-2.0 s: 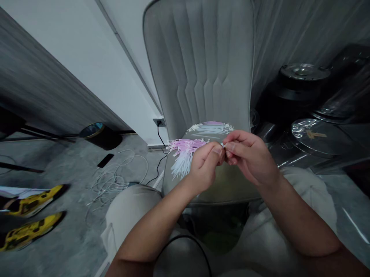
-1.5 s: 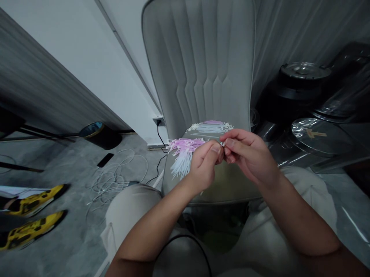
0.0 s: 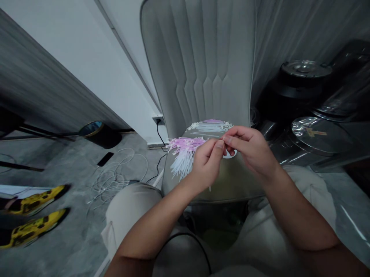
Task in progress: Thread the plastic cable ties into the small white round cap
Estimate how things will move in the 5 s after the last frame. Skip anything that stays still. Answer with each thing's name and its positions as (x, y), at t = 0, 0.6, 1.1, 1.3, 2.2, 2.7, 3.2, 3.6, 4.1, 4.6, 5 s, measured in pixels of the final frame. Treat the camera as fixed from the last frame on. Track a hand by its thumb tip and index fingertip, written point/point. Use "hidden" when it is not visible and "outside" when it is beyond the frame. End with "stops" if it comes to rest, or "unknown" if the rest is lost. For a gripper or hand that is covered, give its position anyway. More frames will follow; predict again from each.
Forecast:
left hand: (223, 142)/(225, 157) (218, 145)/(217, 159) (226, 148)/(231, 159) (225, 149)/(231, 158) (224, 148)/(228, 159) (222, 147)/(228, 158) (222, 146)/(226, 158) (222, 148)/(225, 160) stops
right hand: (223, 138)/(224, 143) (228, 140)/(232, 153) (230, 133)/(235, 152) (229, 135)/(234, 153) (226, 137)/(232, 155) (224, 138)/(231, 156) (226, 136)/(232, 154) (226, 137)/(230, 155) (227, 136)/(232, 155) (224, 138)/(230, 156) (224, 138)/(230, 155)

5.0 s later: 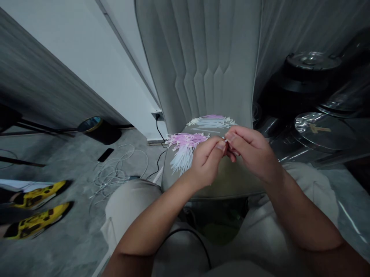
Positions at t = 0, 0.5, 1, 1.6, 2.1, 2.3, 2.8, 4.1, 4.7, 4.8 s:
pale pink plastic cable tie: (225, 141) (225, 141) (225, 141) (226, 143) (231, 142) (218, 159) (211, 174) (220, 153) (217, 153) (216, 153)
left hand: (224, 143)/(225, 158) (224, 144)/(225, 158) (226, 144)/(226, 159) (227, 147)/(226, 162) (231, 145)/(227, 160) (226, 142)/(224, 159) (222, 163)/(219, 174) (219, 153)/(223, 148) (218, 151)/(220, 146) (217, 150)/(220, 145)
right hand: (226, 134)/(232, 152) (226, 135)/(231, 153) (225, 136)/(231, 152) (226, 140)/(232, 155) (232, 139)/(239, 151) (238, 123)/(242, 136) (231, 143)/(231, 145) (222, 150)/(223, 154) (221, 145)/(221, 146) (221, 145)/(220, 146)

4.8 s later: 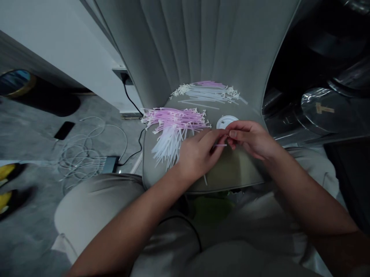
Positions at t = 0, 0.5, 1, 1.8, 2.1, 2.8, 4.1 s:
pale pink plastic cable tie: (220, 145) (222, 145) (223, 144) (226, 141) (227, 140) (227, 140) (225, 133)
left hand: (223, 141)/(227, 134) (228, 141)/(228, 130) (228, 145)/(228, 141) (224, 143)/(230, 137) (224, 143)/(229, 136) (226, 141)/(226, 138) (226, 135)/(230, 145)
right hand: (228, 135)/(226, 135) (237, 122)/(237, 122) (236, 124)/(233, 123) (229, 129)/(227, 132) (228, 130)/(226, 133) (229, 130)/(227, 133) (228, 130)/(229, 130)

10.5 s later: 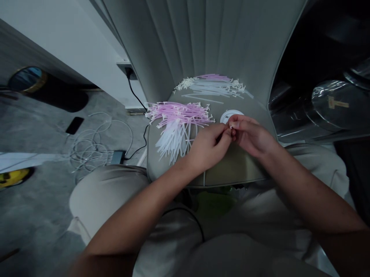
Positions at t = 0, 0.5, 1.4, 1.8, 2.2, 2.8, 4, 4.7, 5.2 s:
pale pink plastic cable tie: (230, 129) (230, 128) (234, 132) (236, 131) (237, 132) (236, 132) (235, 130) (237, 132) (237, 134)
left hand: (229, 132)/(231, 142) (229, 131)/(233, 142) (234, 136)/(236, 146) (237, 134)/(234, 149) (237, 134)/(235, 148) (238, 135)/(238, 149) (236, 131)/(232, 148) (238, 135)/(237, 149) (238, 135)/(234, 151)
right hand: (231, 125)/(230, 126) (232, 126)/(233, 126) (235, 126)/(237, 128) (238, 127)/(239, 129) (239, 127)/(241, 129) (237, 129)/(241, 130) (239, 123)/(239, 128) (240, 128)/(240, 130) (240, 127)/(240, 131)

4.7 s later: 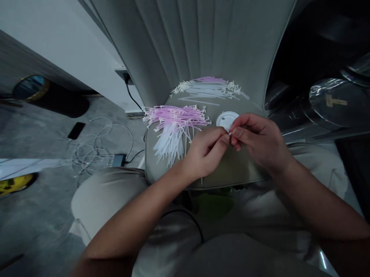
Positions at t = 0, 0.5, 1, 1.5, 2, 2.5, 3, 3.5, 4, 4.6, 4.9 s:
pale pink plastic cable tie: (229, 134) (229, 136) (230, 136) (229, 139) (227, 147) (232, 147) (231, 149) (228, 145) stops
left hand: (230, 137)/(230, 151) (230, 137)/(227, 153) (230, 138)/(230, 152) (229, 141)/(229, 157) (225, 150)/(229, 161) (232, 149)/(227, 166) (227, 149)/(226, 163) (225, 145)/(225, 159) (231, 142)/(228, 161) (230, 143)/(227, 162) (228, 145)/(226, 163)
right hand: (232, 130)/(232, 131) (232, 129)/(232, 133) (230, 130)/(231, 134) (231, 132)/(232, 136) (230, 142)/(234, 145) (238, 140)/(237, 145) (235, 144)/(238, 147) (233, 141)/(238, 144) stops

